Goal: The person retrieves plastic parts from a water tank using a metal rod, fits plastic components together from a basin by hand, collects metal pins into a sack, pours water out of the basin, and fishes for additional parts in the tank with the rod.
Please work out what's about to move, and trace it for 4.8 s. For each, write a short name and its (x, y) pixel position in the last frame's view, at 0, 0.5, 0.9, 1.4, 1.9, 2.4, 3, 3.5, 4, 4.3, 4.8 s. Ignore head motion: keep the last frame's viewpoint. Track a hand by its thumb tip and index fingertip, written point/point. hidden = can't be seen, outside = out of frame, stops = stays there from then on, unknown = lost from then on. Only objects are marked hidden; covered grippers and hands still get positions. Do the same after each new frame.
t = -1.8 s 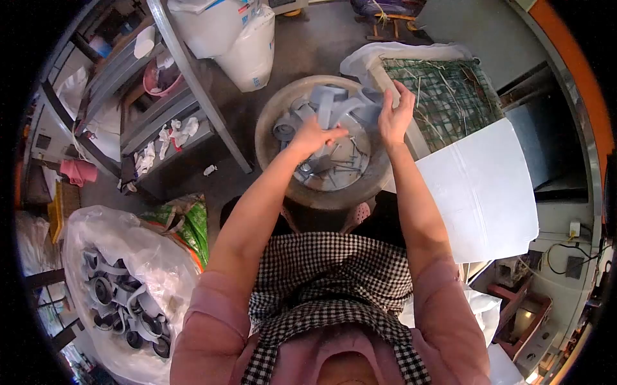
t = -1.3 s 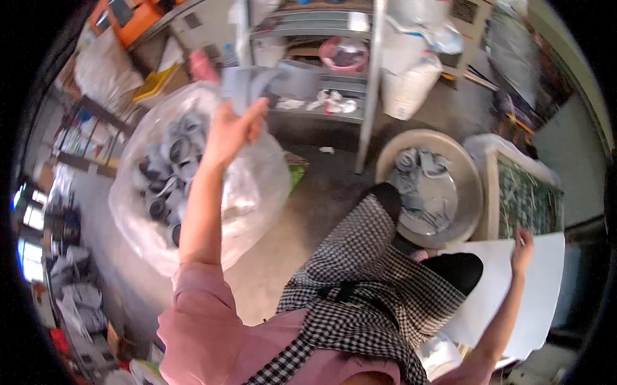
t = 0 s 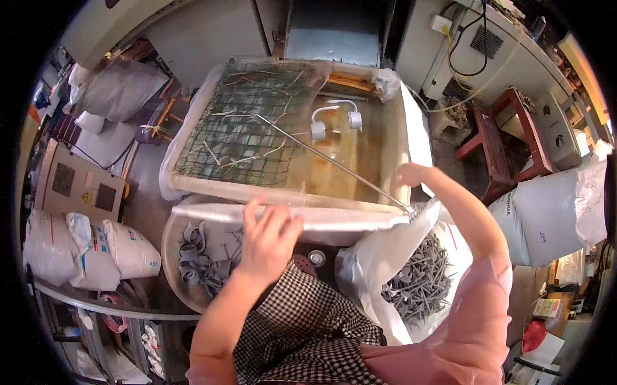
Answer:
white foam board: (299, 218) (299, 221) (295, 210) (310, 213) (314, 215) (306, 207) (307, 205) (311, 207) (307, 208) stops
long metal rod: (333, 162) (328, 158) (308, 149) (432, 201) (385, 194) (323, 158) (367, 176) (427, 191) (366, 176) (357, 150) (339, 145)
gray plastic ring with curved handle: (355, 118) (355, 118) (355, 118) (355, 118) (355, 118) (355, 118) (355, 118) (347, 120) (317, 118) (311, 117) hidden
left hand: (297, 229)/(298, 220) (299, 236)/(302, 228) (298, 231)/(299, 225) (302, 229)/(305, 223) (295, 233)/(300, 227) (295, 219)/(297, 213) (292, 216)/(295, 210) (292, 224)/(295, 218) (287, 225)/(288, 218) (289, 221)/(292, 214) (290, 219)/(291, 212)
right hand: (395, 189)/(399, 176) (397, 198)/(397, 194) (386, 185)/(387, 174) (504, 197)/(502, 188) (460, 185)/(458, 179) (394, 162)/(393, 158) (486, 174)/(482, 167) (503, 193)/(501, 187) (471, 180)/(469, 176) (478, 160)/(475, 156) (439, 143)/(438, 142)

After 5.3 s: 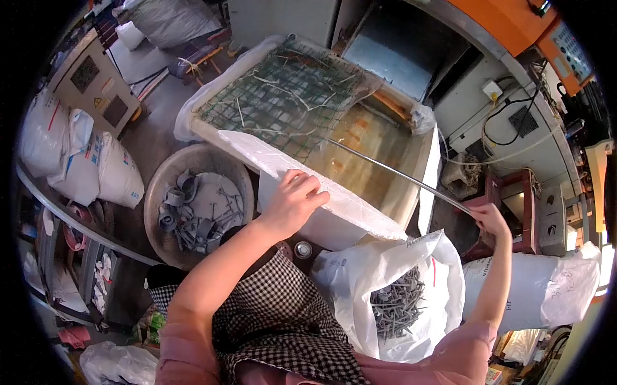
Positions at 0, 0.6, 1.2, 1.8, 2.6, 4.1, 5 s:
white foam board: (313, 197) (308, 196) (300, 200) (300, 203) (328, 177) (319, 196) (318, 189)
long metal rod: (400, 174) (386, 183) (376, 166) (356, 179) (430, 194) (365, 146) (372, 137)
left hand: (317, 205)/(323, 197) (309, 211)/(316, 204) (302, 219)/(307, 212) (299, 219)/(305, 215) (290, 205)/(287, 169) (332, 180)/(334, 177) (339, 176)/(353, 157)
right hand: (472, 213)/(468, 210) (443, 209)/(439, 210) (424, 187)/(423, 183) (405, 195)/(403, 195) (456, 209)/(453, 206) (396, 172)/(397, 169) (403, 163)/(404, 161)

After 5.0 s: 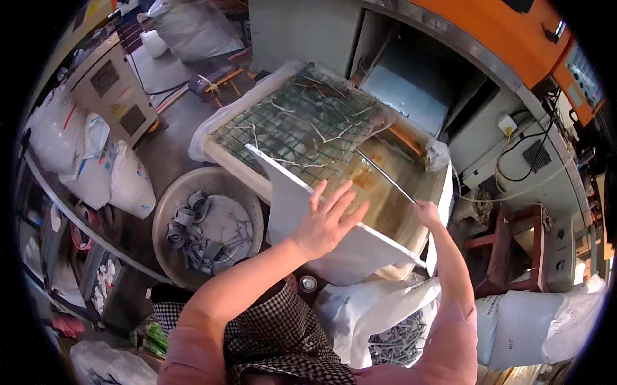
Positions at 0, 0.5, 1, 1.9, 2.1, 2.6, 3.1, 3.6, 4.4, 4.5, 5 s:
white foam board: (328, 226) (340, 193) stops
long metal rod: (386, 176) (447, 207) hidden hidden hidden hidden hidden hidden hidden hidden hidden
bunch of gray plastic parts: hidden hidden (171, 239) (167, 220) (157, 219) (154, 219) (156, 225) (146, 225) (157, 225) (169, 229) (177, 230)
left hand: (348, 224)/(363, 207) (201, 265)/(197, 244) (178, 277)/(174, 271) (173, 245)/(175, 245) (151, 227)/(150, 226) (139, 232)/(139, 230) (153, 242)/(145, 241) (149, 241)/(139, 240) (171, 253)/(156, 246) (180, 261)/(164, 251) (183, 263)/(168, 244)
right hand: (414, 205)/(416, 202) (448, 229)/(449, 215) (202, 225)/(194, 215) (202, 220)/(195, 215) (191, 223)/(182, 221) (180, 208)/(179, 213) (183, 223)/(188, 212) (176, 226)/(173, 217) (180, 214)/(174, 193) (173, 210)/(165, 187) (183, 210)/(185, 193)

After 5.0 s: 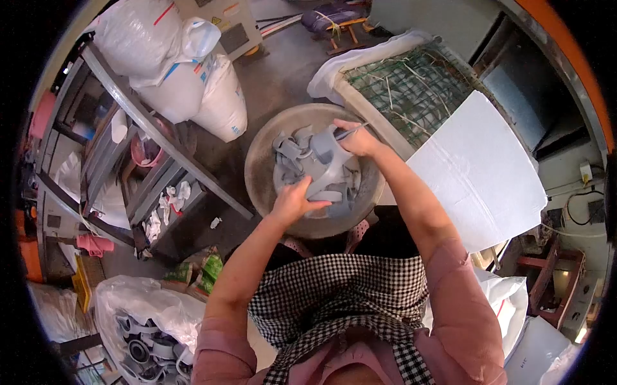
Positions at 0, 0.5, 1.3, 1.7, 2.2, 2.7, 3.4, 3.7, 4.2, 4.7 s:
bunch of gray plastic parts: (328, 166) (337, 176) (313, 165) (104, 310) hidden hidden hidden hidden hidden hidden
bunch of gray plastic parts: hidden hidden hidden (293, 143) (289, 140) (297, 154) (273, 149) (278, 165) (245, 140) (233, 179)
left hand: (329, 206)/(309, 179) (334, 211)/(320, 190) (302, 172)/(304, 168) (116, 337)/(117, 334) (206, 194)/(201, 178) (299, 167)/(304, 172) (272, 157)/(274, 157) (269, 150)/(276, 149) (265, 150)/(260, 134) (248, 172)/(254, 152)
right hand: (334, 144)/(335, 126) (333, 148)/(338, 134) (330, 134)/(330, 130) (322, 162)/(326, 144) (284, 151)/(276, 134) (313, 144)/(310, 140) (299, 134)/(298, 125) (305, 158)/(304, 155) (306, 146)/(311, 151) (280, 165)/(269, 164)

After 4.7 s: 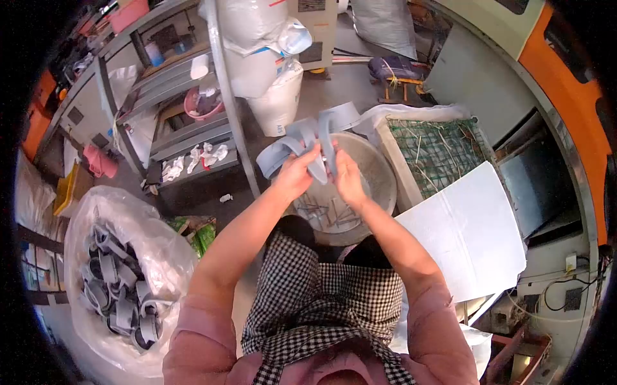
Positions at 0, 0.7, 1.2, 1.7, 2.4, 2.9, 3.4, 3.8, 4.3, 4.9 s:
white foam board: (463, 236) (463, 236) (463, 236) (458, 241) (460, 241) (441, 251) (429, 237) (434, 235) (437, 229) (439, 227)
long metal rod: hidden hidden hidden hidden (480, 310) (486, 266) (464, 257) (497, 283) (499, 320) (497, 296)
bunch of gray plastic parts: (307, 142) (158, 237) hidden hidden hidden hidden hidden hidden hidden hidden
gray plastic ring with curved handle: hidden hidden hidden hidden hidden (499, 253) (499, 253) (499, 253) (500, 257) (494, 237)
left hand: (317, 145)/(323, 135) (200, 235)/(197, 227) (77, 269)/(69, 277) (260, 192)/(255, 173) (461, 257)/(477, 238) (492, 261)/(503, 256) (476, 252)/(481, 254) (478, 247)/(487, 245) stops
right hand: (339, 151)/(327, 151) (266, 216)/(260, 209) (314, 205)/(313, 196) (494, 283)/(508, 278) (488, 287)/(489, 283) (477, 309)/(475, 302) (464, 295)/(463, 294) (511, 332)/(511, 327) (500, 377)/(503, 372) (499, 340)/(499, 337)

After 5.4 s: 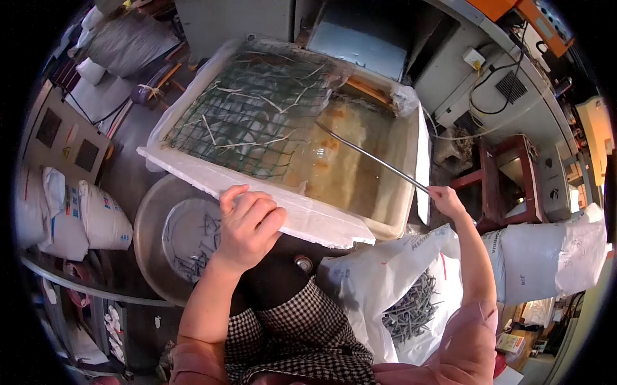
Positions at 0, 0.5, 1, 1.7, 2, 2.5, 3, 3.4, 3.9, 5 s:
white foam board: (260, 202) (257, 198) (254, 201) (245, 198) (246, 194) (251, 203) stops
long metal rod: (374, 159) (373, 156) (368, 148) (346, 157) (331, 150) (374, 176) (356, 179) (358, 178) (362, 182) (355, 188)
left hand: (276, 222)/(279, 215) (275, 218)/(278, 213) (271, 226)/(273, 219) (273, 222)/(274, 221) (280, 218)/(279, 216) (270, 228)/(271, 225) (260, 230)/(265, 234) (256, 233)/(261, 234) (252, 233)/(259, 237) (250, 235)/(255, 232)
right hand: (432, 193)/(430, 188) (423, 189)/(422, 185) (427, 177)/(427, 172) (394, 178)/(393, 174) (362, 164)/(362, 160) (452, 192)/(451, 186) (425, 188)/(421, 185) (430, 187)/(426, 185) (435, 191)/(435, 194) (414, 195)/(413, 196)

